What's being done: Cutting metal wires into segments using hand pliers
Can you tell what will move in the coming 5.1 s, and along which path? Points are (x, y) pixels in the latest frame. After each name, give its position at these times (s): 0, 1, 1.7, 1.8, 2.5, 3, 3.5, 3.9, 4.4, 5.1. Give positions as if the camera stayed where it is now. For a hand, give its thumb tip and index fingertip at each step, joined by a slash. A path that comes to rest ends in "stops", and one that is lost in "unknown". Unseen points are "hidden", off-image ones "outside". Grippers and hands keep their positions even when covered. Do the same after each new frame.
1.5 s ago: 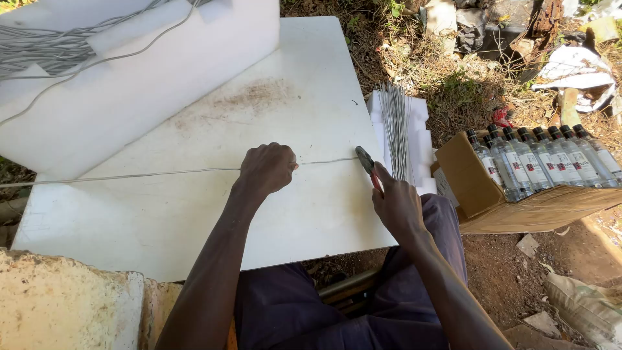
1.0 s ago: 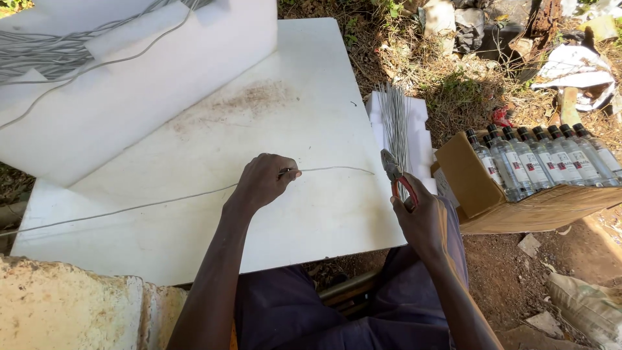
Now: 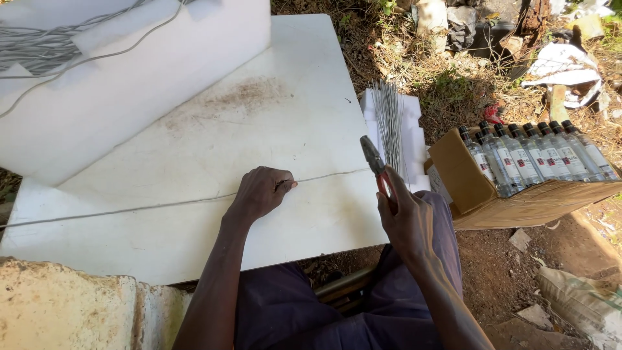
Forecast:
red-handled pliers: (380, 172) (364, 193) (351, 187) (352, 190) (357, 191) (315, 198) (317, 193) (344, 198) (328, 188) (324, 196)
long metal wire: (190, 202) (188, 206) (190, 210) (194, 209) (203, 211) (197, 208) (198, 208) (221, 208) (222, 208) (212, 203)
left hand: (290, 184)/(283, 194) (294, 182)/(287, 192) (295, 183)/(285, 193) (296, 185)/(288, 193) (262, 192)/(266, 191) (265, 192)/(267, 195) (267, 193)/(266, 197) (266, 190)/(268, 197) (267, 189)/(269, 198) (243, 200)/(246, 193)
right hand: (381, 196)/(385, 170) (369, 213)/(369, 191) (358, 209)/(356, 186) (359, 212)/(356, 189) (363, 210)/(362, 187) (325, 220)/(317, 191) (326, 217)/(320, 187) (348, 221)/(349, 194) (339, 209)/(334, 181) (333, 216)/(328, 189)

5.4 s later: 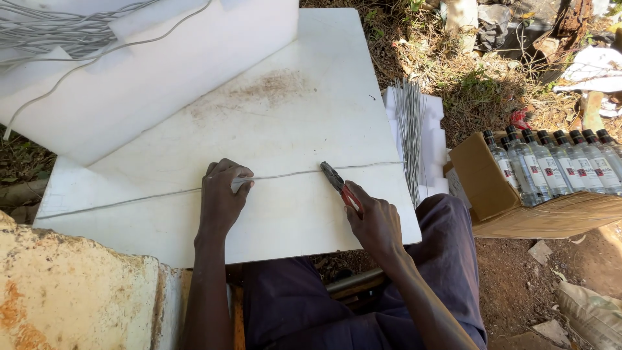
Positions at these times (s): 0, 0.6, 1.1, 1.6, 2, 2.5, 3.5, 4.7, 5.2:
red-handled pliers: (343, 189) (332, 192) (311, 186) (315, 191) (348, 201) (364, 190) (353, 189) (340, 190) (334, 191)
long metal wire: (224, 185) (247, 189) stops
left hand: (250, 183)/(252, 177) (279, 182)/(278, 178) (263, 186)/(265, 186) (262, 186)/(264, 186) (294, 178)/(295, 175) (299, 180)/(301, 178) (298, 182)/(300, 183) stops
right hand: (350, 209)/(348, 183) (336, 215)/(339, 186) (319, 211)/(317, 183) (324, 212)/(318, 186) (352, 225)/(354, 197) (367, 211)/(372, 183) (357, 211)/(359, 183) (345, 212)/(345, 184) (342, 212)/(337, 185)

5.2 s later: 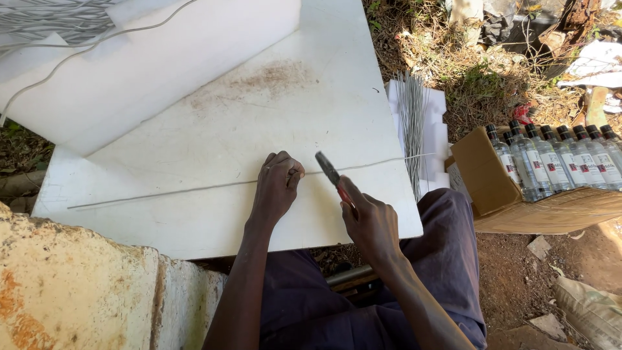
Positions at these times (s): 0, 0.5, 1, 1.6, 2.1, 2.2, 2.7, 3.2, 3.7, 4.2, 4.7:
red-handled pliers: (338, 186) (337, 191) (364, 193) (351, 173) (348, 177) (354, 176) (365, 180) (346, 178) (381, 177) (393, 161) (394, 184)
long metal wire: (251, 182) (249, 184) (249, 184) (251, 180) (249, 180) (252, 180) (248, 178) (255, 177) (252, 175) (252, 175) (229, 184)
left hand: (301, 175)/(301, 177) (301, 174)/(301, 177) (303, 173)/(303, 176) (303, 167)/(302, 172) (302, 167)/(301, 172) (303, 168)/(302, 171) (303, 167)/(305, 171) (305, 166)/(307, 170) (327, 164)/(328, 163) (328, 164)/(327, 167) (309, 167)/(310, 168)
right hand: (346, 207)/(341, 179) (345, 214)/(340, 185) (368, 215)/(371, 185) (356, 198)/(357, 168) (356, 199)/(350, 172) (359, 197)/(359, 168) (368, 202)/(372, 174) (357, 198)/(350, 171) (382, 201)/(389, 172) (395, 183)/(400, 154) (392, 205)/(401, 179)

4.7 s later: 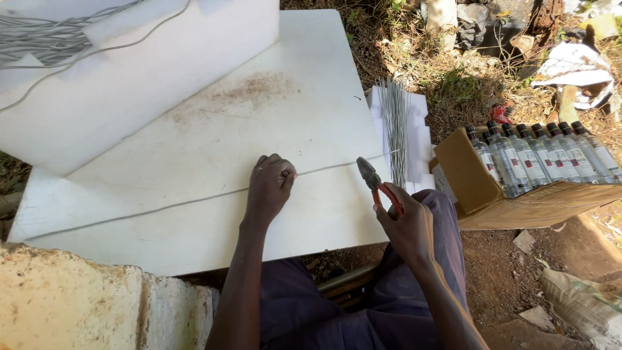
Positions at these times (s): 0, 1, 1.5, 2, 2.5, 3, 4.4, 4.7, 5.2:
red-handled pliers: (377, 188) (379, 192) (377, 172) (372, 180) (383, 188) (380, 190) (338, 179) (341, 171) (356, 193)
left hand: (293, 175)/(295, 176) (320, 178)/(322, 179) (321, 178)/(323, 179) (321, 179)/(323, 178) (304, 181)/(306, 174) (293, 175)/(295, 177) (292, 173)/(295, 176) (292, 172)/(294, 175) (302, 174)/(304, 168)
right hand: (377, 209)/(384, 183) (377, 212)/(387, 190) (377, 194)/(381, 169) (375, 201)/(377, 174) (376, 207)/(390, 187) (375, 209)/(387, 186) (345, 202)/(340, 175) (347, 193)/(345, 165) (358, 216)/(364, 189)

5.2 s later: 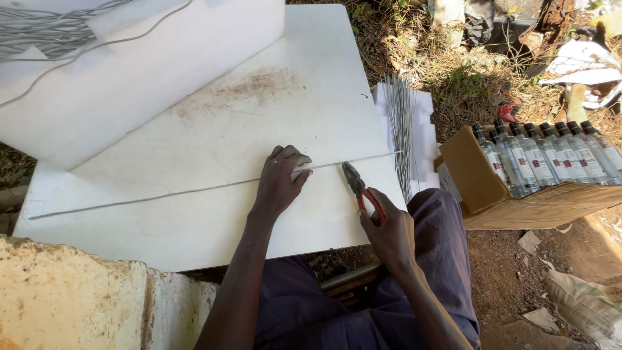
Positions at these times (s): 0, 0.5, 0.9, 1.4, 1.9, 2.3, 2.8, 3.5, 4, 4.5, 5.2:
red-handled pliers: (362, 192) (378, 172) (373, 164) (370, 193) (388, 187) (393, 185) (385, 172) (388, 178) (403, 172) (404, 175) (393, 166)
long metal wire: (215, 187) (214, 187) (211, 185) (239, 181) (242, 181) (234, 179) (230, 181) (231, 172) (223, 173) (216, 188) (212, 190)
left hand: (307, 172)/(310, 165) (322, 164)/(327, 165) (323, 164)/(327, 165) (334, 168)/(336, 163) (337, 163)/(335, 169) (334, 166)/(332, 171) (333, 165)/(331, 171) (332, 166)/(330, 173) (328, 167)/(326, 173) (323, 168)/(323, 175) (323, 167)/(323, 171)
right hand: (364, 215)/(370, 187) (377, 195)/(386, 170) (377, 186)/(378, 160) (370, 216)/(378, 189) (381, 211)/(392, 189) (388, 204)/(402, 184) (385, 195)/(391, 169) (391, 199)/(393, 173) (398, 195)/(407, 170) (397, 197)/(407, 173) (394, 188)/(397, 160)

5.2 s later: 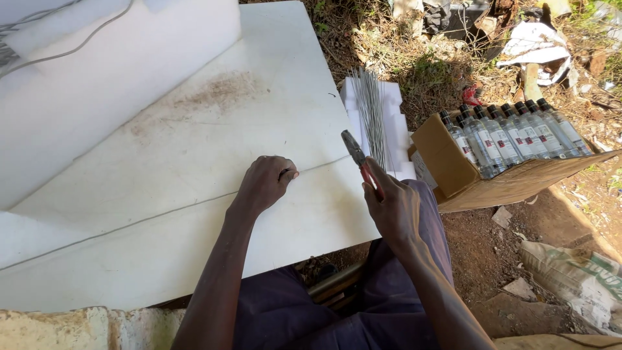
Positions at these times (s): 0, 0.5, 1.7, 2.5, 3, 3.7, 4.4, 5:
red-handled pliers: (363, 164) (369, 172) (353, 174) (371, 165) (370, 173) (329, 206) stops
long metal wire: (175, 210) (171, 203) (173, 211) (172, 205) (170, 207) (162, 182) (205, 244) (339, 84)
left hand: (293, 172)/(294, 176) (290, 174)/(290, 179) (288, 176)/(286, 183) (285, 178)/(286, 180) (283, 176)/(286, 180) (295, 171)/(297, 177) (292, 151)/(302, 132) (335, 154)/(338, 163)
right hand: (366, 186)/(367, 158) (371, 191)/(375, 166) (357, 195)/(355, 168) (371, 189)/(379, 163) (366, 194)/(373, 173) (334, 175)/(334, 151) (368, 193)/(357, 197) (356, 203)/(345, 214)

